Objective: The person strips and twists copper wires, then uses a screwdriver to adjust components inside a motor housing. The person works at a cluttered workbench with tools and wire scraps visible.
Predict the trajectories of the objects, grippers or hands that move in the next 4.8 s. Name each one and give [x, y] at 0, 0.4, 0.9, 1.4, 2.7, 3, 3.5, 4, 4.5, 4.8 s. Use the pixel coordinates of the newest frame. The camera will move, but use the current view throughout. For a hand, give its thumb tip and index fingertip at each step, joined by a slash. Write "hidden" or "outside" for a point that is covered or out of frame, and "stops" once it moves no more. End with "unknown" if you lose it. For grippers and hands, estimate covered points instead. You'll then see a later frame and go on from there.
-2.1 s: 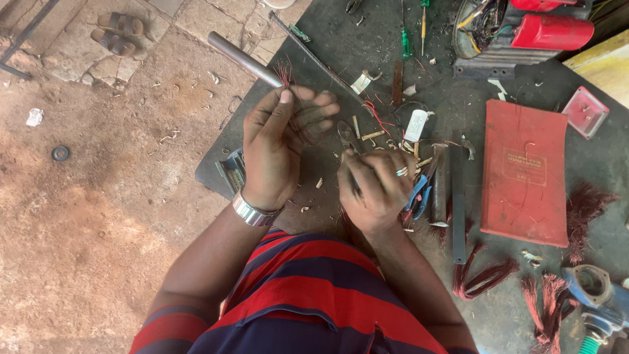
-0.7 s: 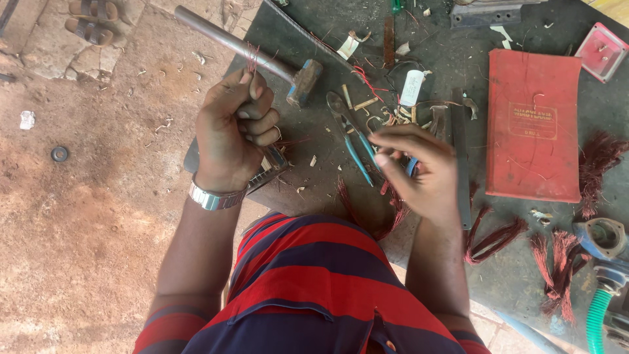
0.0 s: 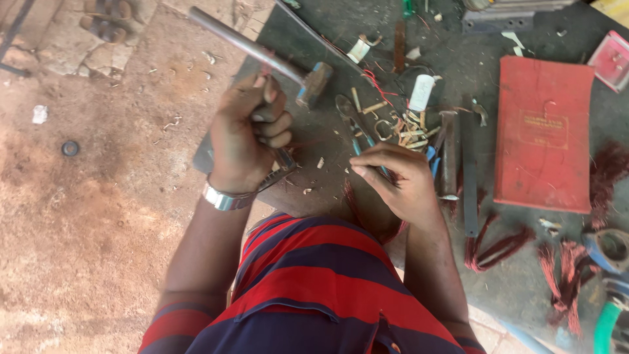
bundle of copper wire strands: [264, 77] [257, 72] [246, 72] [238, 82] [274, 65] [331, 85] [314, 91] [143, 57] [245, 66] [269, 66]
left hand: [258, 76]/[265, 103] [250, 77]/[260, 99] [237, 76]/[249, 101] [240, 81]/[242, 110] [276, 72]/[294, 86] [333, 94]/[345, 105] [313, 95]/[325, 110] [154, 65]/[171, 77] [247, 73]/[264, 90] [271, 75]/[285, 93]
right hand: [357, 170]/[355, 161] [343, 184]/[338, 179] [336, 189]/[332, 184] [384, 140]/[388, 130] [574, 108]/[593, 88] [353, 114]/[356, 106] [330, 128]/[353, 106] [418, 112]/[427, 107] [358, 94]/[364, 88] [382, 87]/[383, 81]

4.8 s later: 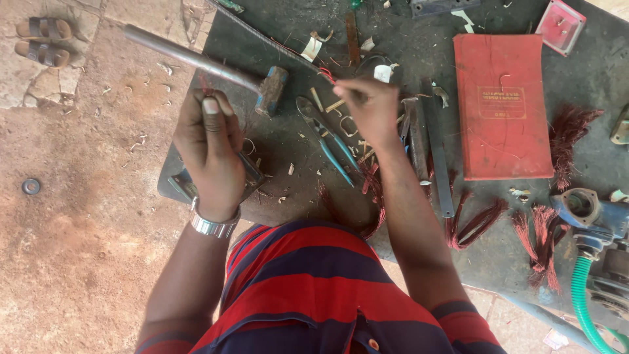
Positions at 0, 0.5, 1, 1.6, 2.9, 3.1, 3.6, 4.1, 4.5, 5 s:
bundle of copper wire strands: [206, 92] [264, 97] [267, 111] [284, 112] [278, 102] [288, 106] [243, 100] [226, 90] [224, 89] [213, 73]
left hand: [210, 101]/[229, 117] [261, 103]/[277, 115] [261, 117]/[274, 120] [277, 119]/[282, 135] [277, 108]/[288, 127] [287, 115]/[301, 127] [243, 108]/[260, 119] [231, 95]/[247, 96] [223, 95]/[242, 100] [213, 81]/[219, 96]
right hand: [336, 89]/[336, 82] [407, 133]/[417, 126] [285, 150]/[289, 141] [341, 83]/[339, 82] [477, 192]/[475, 184] [360, 204]/[357, 198] [315, 233]/[308, 231] [335, 219]/[328, 213] [342, 195]/[336, 191] [335, 176]/[331, 173]

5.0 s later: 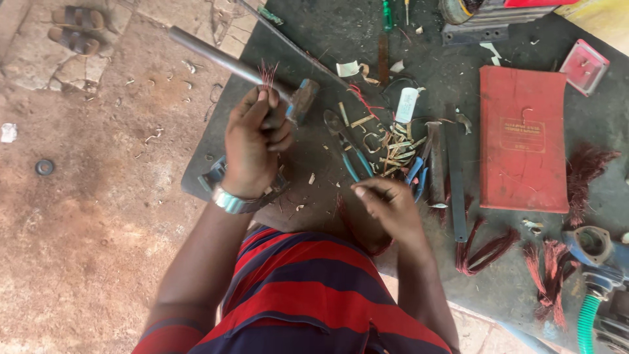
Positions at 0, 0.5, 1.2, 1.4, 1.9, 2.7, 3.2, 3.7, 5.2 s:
bundle of copper wire strands: [266, 85] [223, 84] [246, 85] [272, 82] [333, 99] [306, 103] [320, 113] [291, 96] [221, 77]
left hand: [265, 92]/[269, 106] [215, 88]/[222, 113] [240, 95]/[247, 109] [270, 89]/[273, 104] [338, 108]/[340, 124] [315, 107]/[330, 118] [327, 121]/[345, 118] [297, 105]/[312, 117] [219, 83]/[239, 107]
right hand: [361, 191]/[356, 188] [381, 88]/[383, 81] [340, 26]/[342, 23] outside [358, 111]/[362, 102] [340, 134]/[347, 123] [340, 134]/[336, 123] [335, 140]/[333, 145] [473, 130]/[471, 136]

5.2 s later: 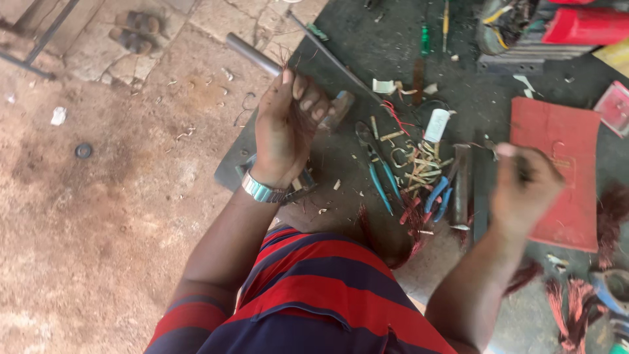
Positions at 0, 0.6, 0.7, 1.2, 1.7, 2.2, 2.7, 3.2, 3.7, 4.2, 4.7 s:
bundle of copper wire strands: [286, 69] [248, 80] [266, 88] [301, 83] [304, 87] [314, 95] [249, 79] [181, 68] [218, 62] [236, 64] [251, 62]
left hand: [283, 74]/[295, 98] [225, 63]/[247, 88] [256, 75]/[274, 102] [305, 89]/[316, 115] [305, 94]/[317, 116] [310, 104]/[323, 123] [241, 89]/[263, 108] [171, 78]/[203, 104] [212, 73]/[235, 92] [235, 77]/[252, 99] [248, 75]/[264, 99]
right hand: [506, 149]/[504, 155] [474, 86]/[479, 93] [437, 100]/[452, 89] [325, 150]/[327, 138] [344, 156]/[349, 153] [419, 135]/[418, 135] [413, 147]/[415, 145] [348, 163]/[350, 154] [414, 138]/[411, 127] [415, 106]/[412, 99] [421, 104]/[423, 97]

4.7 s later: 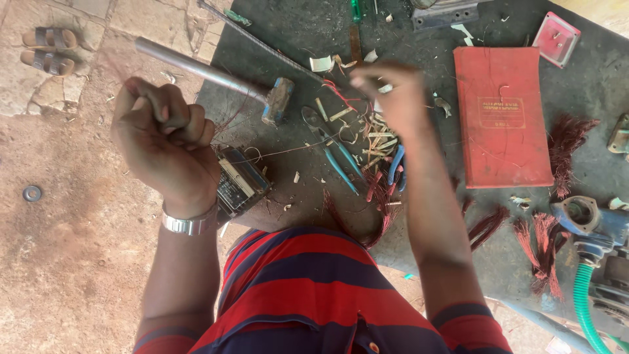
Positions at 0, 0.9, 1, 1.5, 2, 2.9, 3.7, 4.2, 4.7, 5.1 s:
bundle of copper wire strands: [129, 85] [334, 113] [303, 92] [318, 87] [313, 79] [92, 56] [211, 66] [168, 83] [204, 90] [207, 77]
left hand: [132, 100]/[160, 122] [347, 129]/[347, 125] [324, 103]/[320, 104] [302, 107]/[309, 90] [304, 92]/[316, 123] [86, 71]/[129, 107] [211, 76]/[234, 100] [157, 92]/[193, 103] [196, 101]/[218, 116] [202, 87]/[225, 112]
right hand: [353, 81]/[353, 73] [412, 131]/[408, 125] [439, 117]/[433, 115] [348, 132]/[344, 130] [319, 143]/[321, 141] [363, 145]/[364, 138] [436, 103]/[433, 106] [360, 116]/[360, 106] [352, 143]/[358, 139] [436, 151]/[434, 150]

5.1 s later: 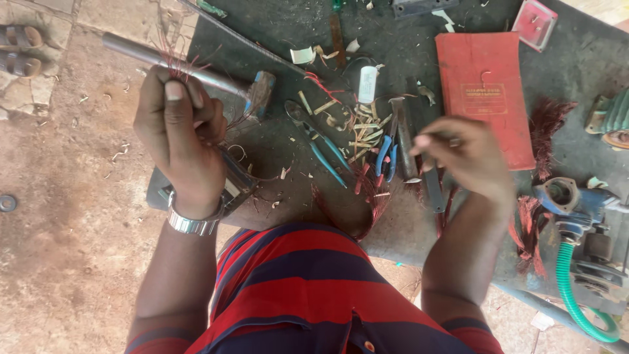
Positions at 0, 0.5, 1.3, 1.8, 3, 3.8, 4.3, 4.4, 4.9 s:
bundle of copper wire strands: [178, 75] [230, 76] [241, 72] [254, 80] [73, 68] [76, 75] [77, 75] [86, 74] [224, 55]
curled white paper scrap: [302, 55] [302, 55] [302, 55] [302, 55] [302, 55] [293, 41] stops
left hand: [173, 85]/[200, 111] [226, 86]/[247, 108] [238, 81]/[256, 101] [252, 90]/[268, 115] [65, 71]/[99, 105] [69, 94]/[97, 111] [76, 94]/[99, 113] [85, 91]/[112, 111] [226, 75]/[248, 89]
right hand: [422, 141]/[420, 140] [444, 126]/[446, 126] [462, 156]/[463, 155] [319, 206]/[324, 200] [349, 106]/[345, 101] [303, 59]/[308, 57] outside outside [366, 106]/[365, 95]

